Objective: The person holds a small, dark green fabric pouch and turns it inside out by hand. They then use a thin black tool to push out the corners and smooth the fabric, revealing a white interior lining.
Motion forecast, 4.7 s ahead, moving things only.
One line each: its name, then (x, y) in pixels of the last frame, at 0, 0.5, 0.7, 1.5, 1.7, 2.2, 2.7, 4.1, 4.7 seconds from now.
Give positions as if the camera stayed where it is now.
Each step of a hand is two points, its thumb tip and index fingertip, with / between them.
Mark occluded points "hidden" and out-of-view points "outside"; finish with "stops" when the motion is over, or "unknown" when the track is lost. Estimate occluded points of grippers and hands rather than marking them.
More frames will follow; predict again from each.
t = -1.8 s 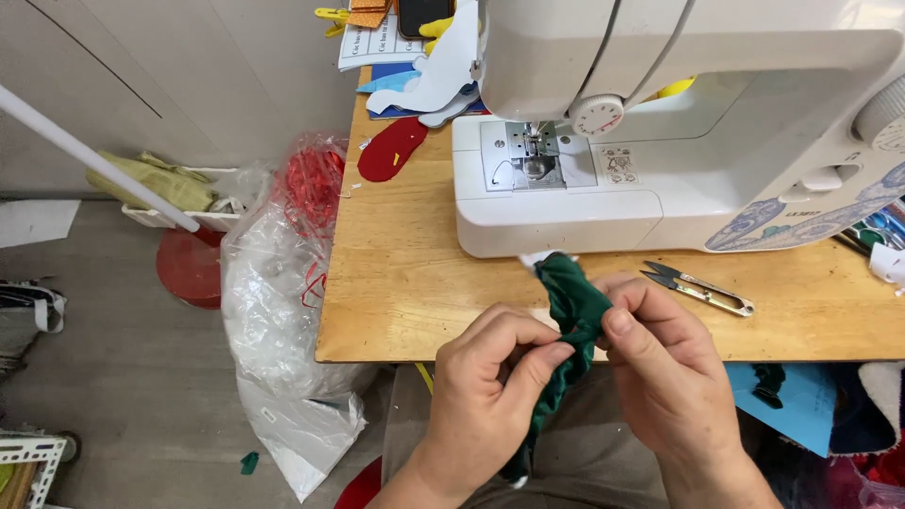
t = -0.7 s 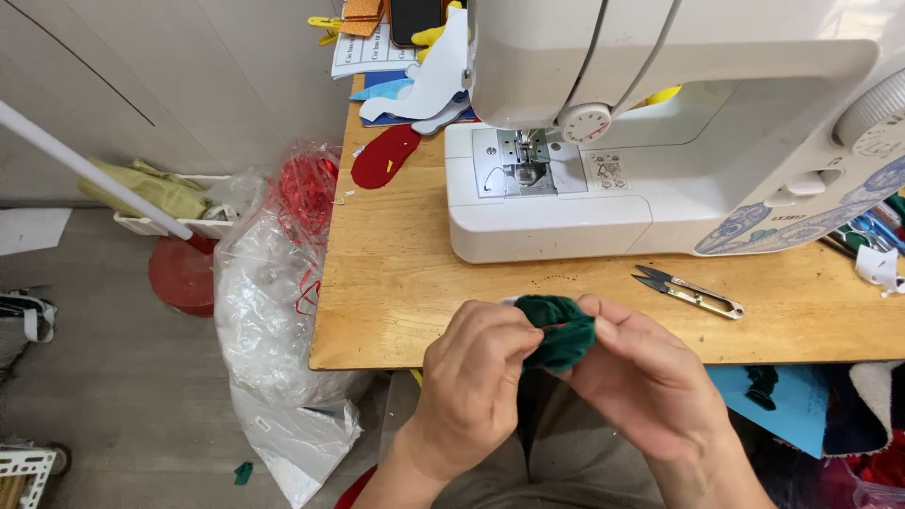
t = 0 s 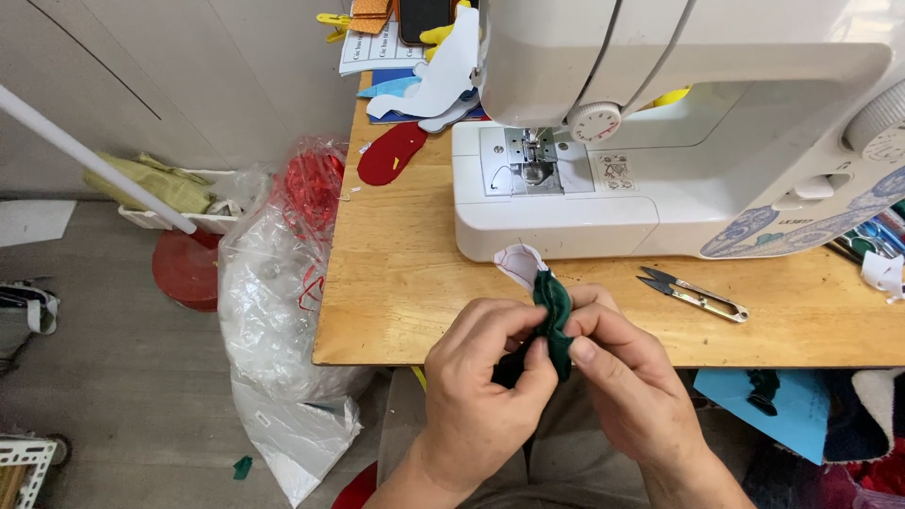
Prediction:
dark green fabric pouch with white tip: (549, 325) (567, 369) (576, 380) (564, 344) (562, 341) (530, 343) (548, 364) (562, 353) (579, 346)
left hand: (537, 340)/(544, 318) (554, 349)/(559, 351) (558, 350)/(547, 362) (542, 317)/(542, 337) (552, 331)/(547, 353) (475, 298)/(483, 300) (521, 347)/(520, 353) (522, 325)/(522, 314) (561, 301)/(552, 300)
right hand: (582, 345)/(567, 352) (586, 340)/(578, 339) (582, 339)/(578, 333) (590, 357)/(586, 335) (558, 362)/(564, 333) (623, 338)/(625, 343) (581, 347)/(581, 351) (611, 332)/(603, 334) (580, 317)/(580, 280)

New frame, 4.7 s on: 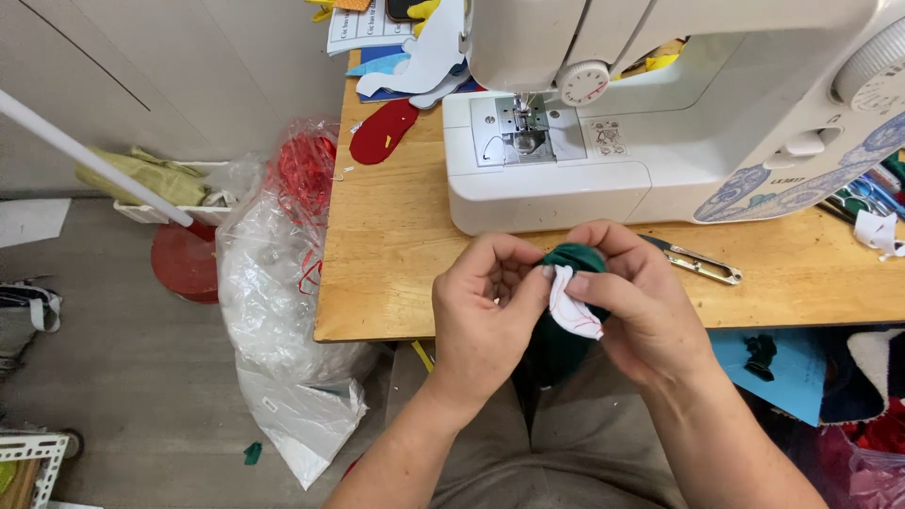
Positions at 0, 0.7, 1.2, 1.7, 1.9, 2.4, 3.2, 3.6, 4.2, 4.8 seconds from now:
dark green fabric pouch with white tip: (568, 311) (557, 352) (571, 338) (549, 317) (547, 305) (540, 307) (547, 339) (561, 328) (512, 294) (546, 314)
left hand: (549, 268)/(541, 266) (546, 341)/(529, 339) (525, 300)/(533, 293) (527, 292)/(523, 284) (504, 286)/(519, 286) (532, 294)/(519, 292) (550, 292)/(544, 291) (545, 295)/(532, 308) (530, 290)/(503, 308) (552, 316)/(535, 312)
right hand: (570, 283)/(569, 248) (591, 334)/(586, 326) (594, 296)/(591, 304) (567, 309)/(582, 287) (573, 300)/(582, 283) (570, 297)/(588, 288) (595, 289)/(603, 283) (606, 302)/(602, 298) (571, 320)/(569, 297) (573, 308)/(569, 313)

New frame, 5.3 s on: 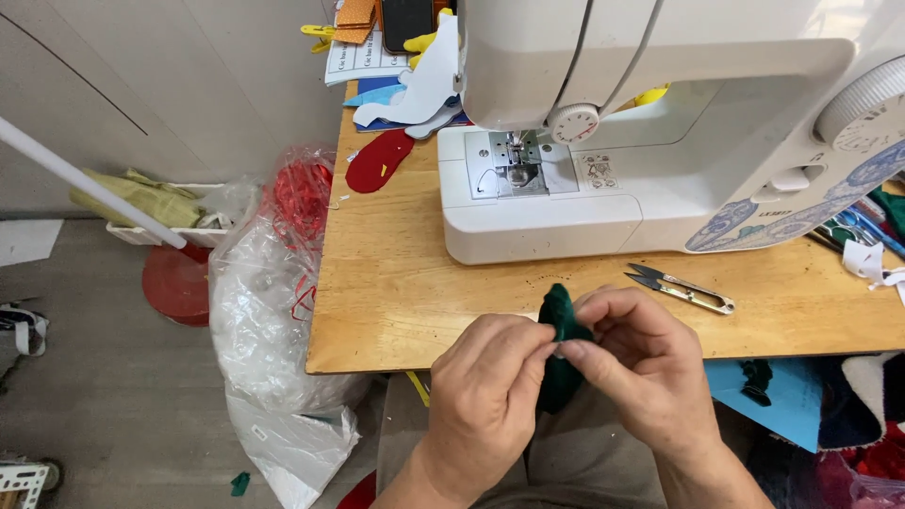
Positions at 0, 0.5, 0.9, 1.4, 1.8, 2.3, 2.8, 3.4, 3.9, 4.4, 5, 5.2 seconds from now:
dark green fabric pouch with white tip: (561, 346) (573, 353) (566, 374) (589, 347) (570, 349) (587, 339) (607, 336) (581, 336) (590, 332) (605, 349) (661, 349) (658, 352)
left hand: (544, 340)/(548, 333) (553, 341)/(553, 346) (550, 338)/(549, 339) (575, 364)/(572, 366) (568, 354)/(565, 357) (592, 350)/(586, 350) (580, 280)/(573, 255) (578, 281)/(576, 267) (579, 292)/(574, 291) (594, 302)/(584, 293) (660, 338)/(655, 306) (656, 319)/(653, 305)
right hand: (570, 351)/(583, 323) (563, 369)/(587, 331) (576, 354)/(585, 320) (607, 335)/(617, 315) (590, 350)/(578, 329) (599, 331)/(610, 327) (609, 293)/(620, 291) (573, 294)/(565, 253) (586, 287)/(587, 263) (610, 319)/(613, 314) (658, 317)/(670, 330) (651, 319)/(662, 328)

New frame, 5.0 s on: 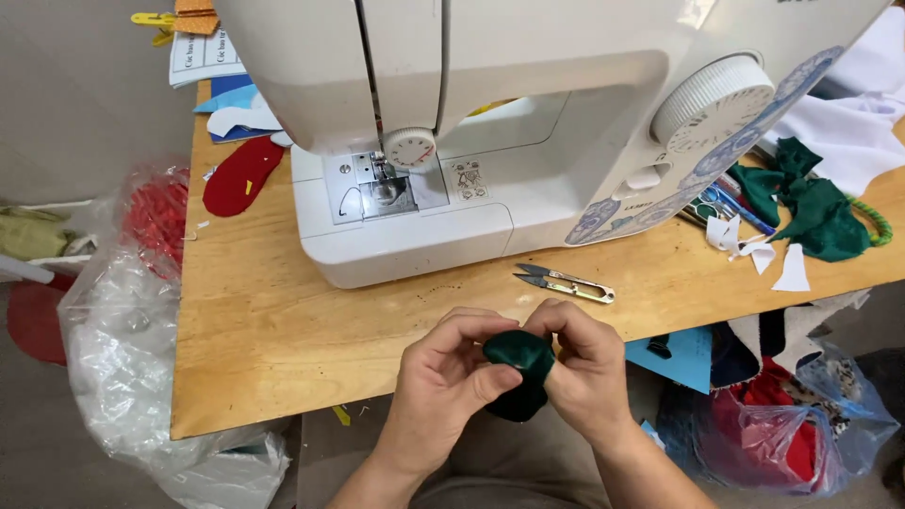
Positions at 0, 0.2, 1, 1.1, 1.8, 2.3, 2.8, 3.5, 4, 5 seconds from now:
dark green fabric pouch with white tip: (519, 372) (517, 375) (435, 341) (439, 337) (434, 338) (426, 355) (429, 363) (438, 371) (448, 382) (445, 387)
long black tweezers: (693, 221) (693, 221) (693, 221) (693, 221) (676, 287) (654, 371) (589, 419) (546, 346) (548, 341) (574, 355)
left hand: (513, 365)/(510, 329) (508, 346)/(505, 330) (385, 294)/(403, 293) (387, 290)/(408, 288) (372, 284)/(406, 280) (372, 292)/(408, 304) (377, 298)/(422, 320) (382, 302)/(410, 314) (451, 361)/(428, 319) (458, 372)/(440, 348)
right hand: (517, 336)/(531, 347) (513, 338)/(526, 344) (813, 191)/(830, 173) (720, 214)/(730, 205) unknown

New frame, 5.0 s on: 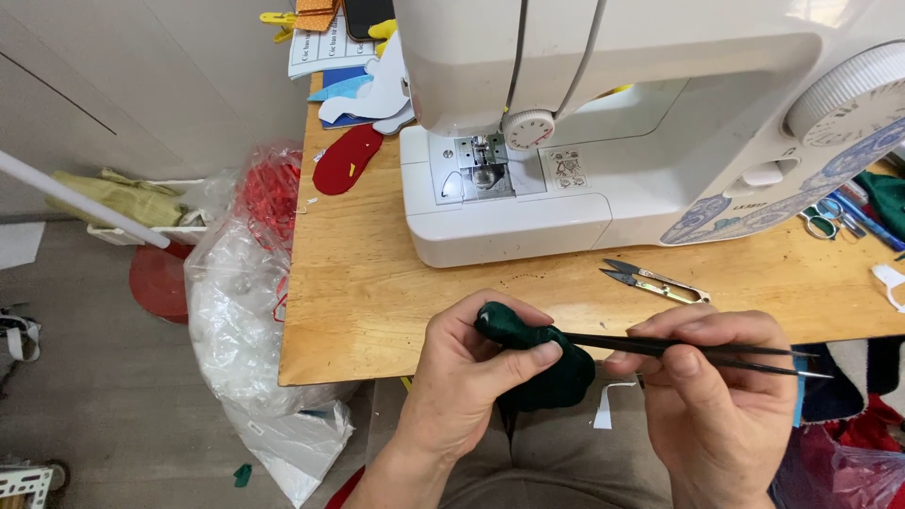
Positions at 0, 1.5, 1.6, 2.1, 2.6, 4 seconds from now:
dark green fabric pouch with white tip: (544, 365) (514, 336) (505, 343) (534, 353) (545, 353) (532, 354)
long black tweezers: (679, 351) (565, 321) (564, 329) hidden hidden hidden
left hand: (558, 352)/(541, 327) (509, 282)/(505, 281) (517, 288)/(509, 298) (570, 340)/(549, 345) (569, 327)/(536, 361) (544, 303)/(539, 304)
right hand: (680, 354)/(689, 337) (585, 338)/(568, 328) (580, 349)/(567, 336) (580, 363)/(566, 348) (580, 368)/(571, 360) (573, 373)/(564, 363)

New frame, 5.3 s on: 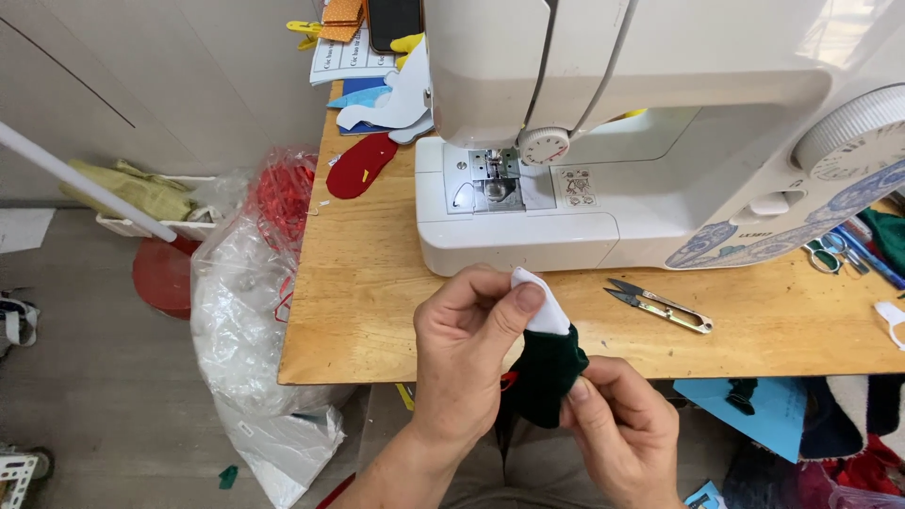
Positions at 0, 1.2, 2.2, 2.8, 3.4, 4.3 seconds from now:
dark green fabric pouch with white tip: (543, 361) (548, 357) (536, 357) (543, 359) (550, 356) (525, 338)
left hand: (537, 292)/(525, 300) (557, 291)/(544, 306) (558, 309)/(543, 297) (571, 316)/(562, 325) (563, 293)/(551, 330) (543, 295)/(531, 314)
right hand: (577, 385)/(566, 377) (582, 365)/(566, 366) (572, 369)/(563, 379) (576, 362)/(563, 371) (582, 363)/(566, 365) (602, 356)/(588, 364)

